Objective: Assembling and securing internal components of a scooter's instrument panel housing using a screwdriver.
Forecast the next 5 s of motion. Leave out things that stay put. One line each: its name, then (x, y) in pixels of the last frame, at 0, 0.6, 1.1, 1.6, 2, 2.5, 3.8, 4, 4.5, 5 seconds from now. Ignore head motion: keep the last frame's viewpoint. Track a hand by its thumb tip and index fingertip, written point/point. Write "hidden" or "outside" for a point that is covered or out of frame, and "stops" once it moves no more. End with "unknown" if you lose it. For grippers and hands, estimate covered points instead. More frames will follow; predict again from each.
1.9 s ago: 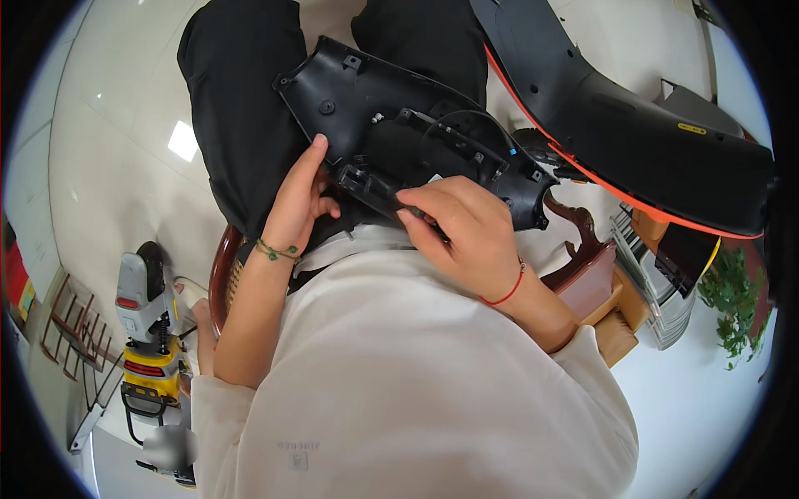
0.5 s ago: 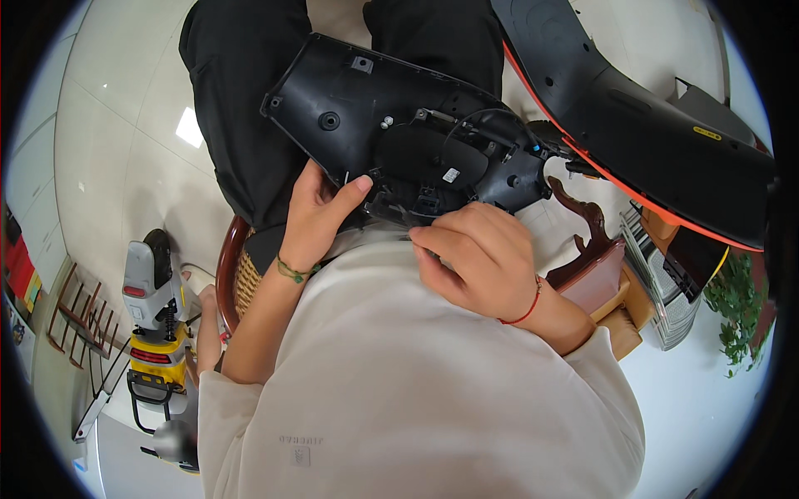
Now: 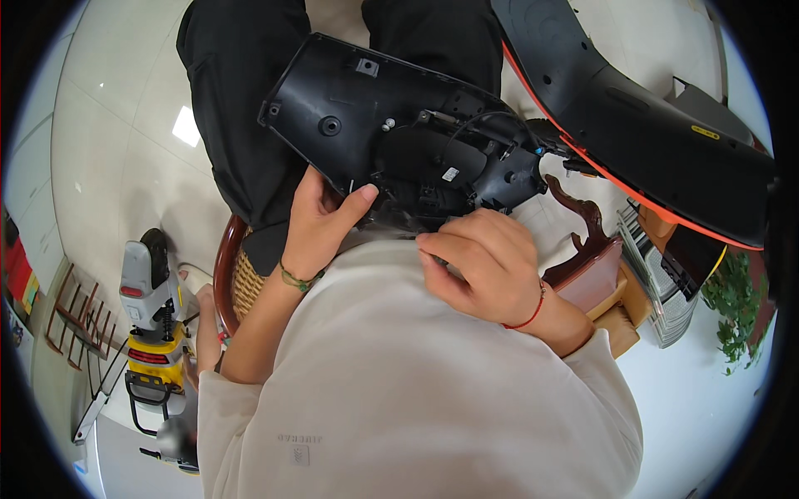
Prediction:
black-handled screwdriver: (423, 241) (438, 249) (436, 248) (437, 246) (434, 248) (432, 246) (431, 241) (434, 239) (428, 236) (433, 242)
left hand: (370, 190)/(355, 150) (377, 207)/(362, 151) stops

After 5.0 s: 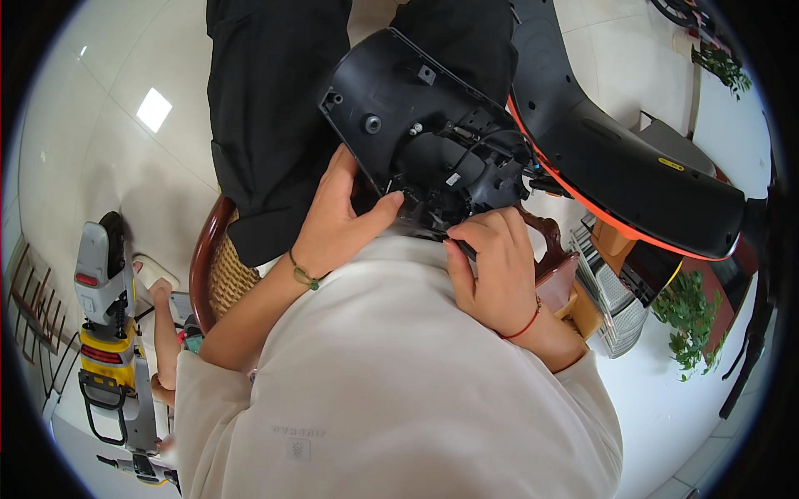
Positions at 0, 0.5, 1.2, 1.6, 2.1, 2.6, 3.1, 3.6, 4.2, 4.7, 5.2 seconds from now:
black plastic instrument panel housing: (423, 137) (422, 139) (448, 130) (428, 142) (427, 140) (424, 141) (425, 141) (419, 138) (392, 155) (419, 147) (426, 148)
black-handled screwdriver: (452, 238) (450, 234) (460, 223) (454, 231) (455, 236) (453, 233) (455, 236) (504, 259) (489, 188) (498, 173) (520, 181)
left hand: (396, 201)/(388, 149) (393, 202)/(385, 151) (403, 193)/(388, 143) (398, 207)/(390, 151) (396, 206)/(387, 150) (395, 206)/(387, 152) (395, 205)/(388, 152) (382, 190)/(377, 142) (312, 195)/(311, 160) (318, 161)/(330, 150) (355, 190)/(365, 186)
right hand: (446, 243)/(454, 228) (448, 245)/(454, 228) (458, 234)/(460, 214) (451, 246)/(457, 221) (451, 241)/(458, 220) (449, 243)/(454, 222) (449, 240)/(457, 225) (504, 259)/(517, 249) (490, 201)/(492, 185) (496, 184)/(499, 170) (517, 190)/(520, 177)

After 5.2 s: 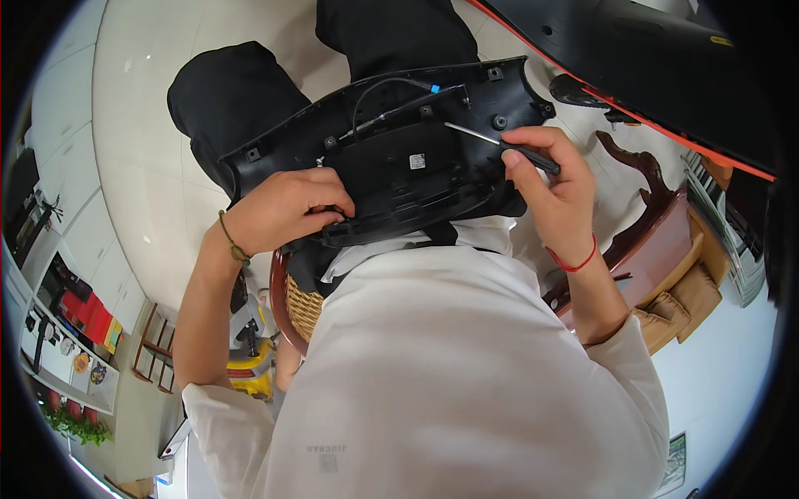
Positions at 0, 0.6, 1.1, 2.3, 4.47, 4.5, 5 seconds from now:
black plastic instrument panel housing: (385, 156) (383, 156) (383, 159) (371, 164) (382, 157) stops
black-handled screwdriver: (506, 146) (497, 167) (518, 193) (499, 197) (484, 190) stops
short silver screw: (320, 163) hidden hidden (305, 173) (320, 156) (319, 156) hidden
left hand: (336, 221)/(346, 214) (340, 217)/(342, 209) (348, 214)/(347, 209) (304, 180)/(304, 166) (316, 167)/(321, 151) (316, 166)/(320, 151) (305, 175)/(303, 162)
right hand: (505, 159)/(504, 140) (496, 176)/(495, 157) (518, 199)/(516, 187) (503, 203)/(502, 192) (490, 200)/(484, 184) stops

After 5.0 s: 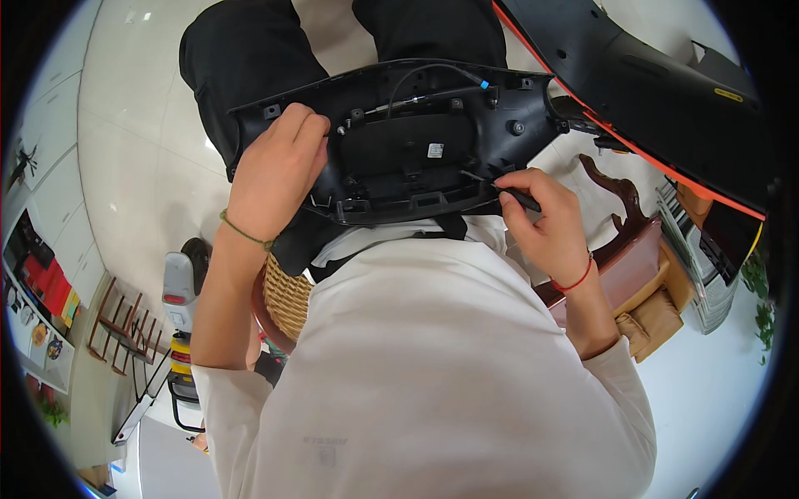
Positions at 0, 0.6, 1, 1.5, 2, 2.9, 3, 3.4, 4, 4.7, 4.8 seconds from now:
short silver screw: (341, 130) (341, 130) (316, 132) (284, 137) (254, 142) (259, 126) stops
left hand: (319, 146)/(322, 131) (267, 149)/(262, 138) (332, 143)/(340, 122) (332, 141)/(338, 128) (258, 149)/(255, 137) (307, 162)/(305, 157) (329, 169)/(328, 163) (354, 177)/(352, 170) (360, 176)/(351, 171) stops
right hand: (505, 198)/(503, 184) (508, 198)/(504, 183) (506, 196)/(502, 182) (505, 197)/(502, 181) (508, 201)/(506, 187) (505, 204)/(505, 194) (506, 204)/(506, 194) (508, 207)/(509, 195) (496, 198)/(499, 191) (491, 208)/(495, 202) (488, 207)/(497, 200)

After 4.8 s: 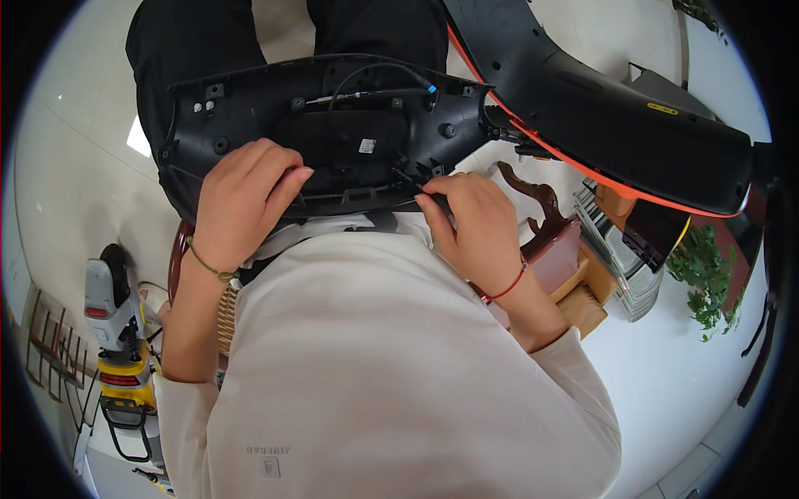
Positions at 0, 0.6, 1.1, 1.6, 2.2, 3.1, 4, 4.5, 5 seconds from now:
left hand: (299, 171)/(292, 166) (304, 174)/(292, 169) (305, 181)/(290, 176) (289, 216)/(285, 178) (296, 223)/(288, 186) (293, 223)/(291, 188) unknown

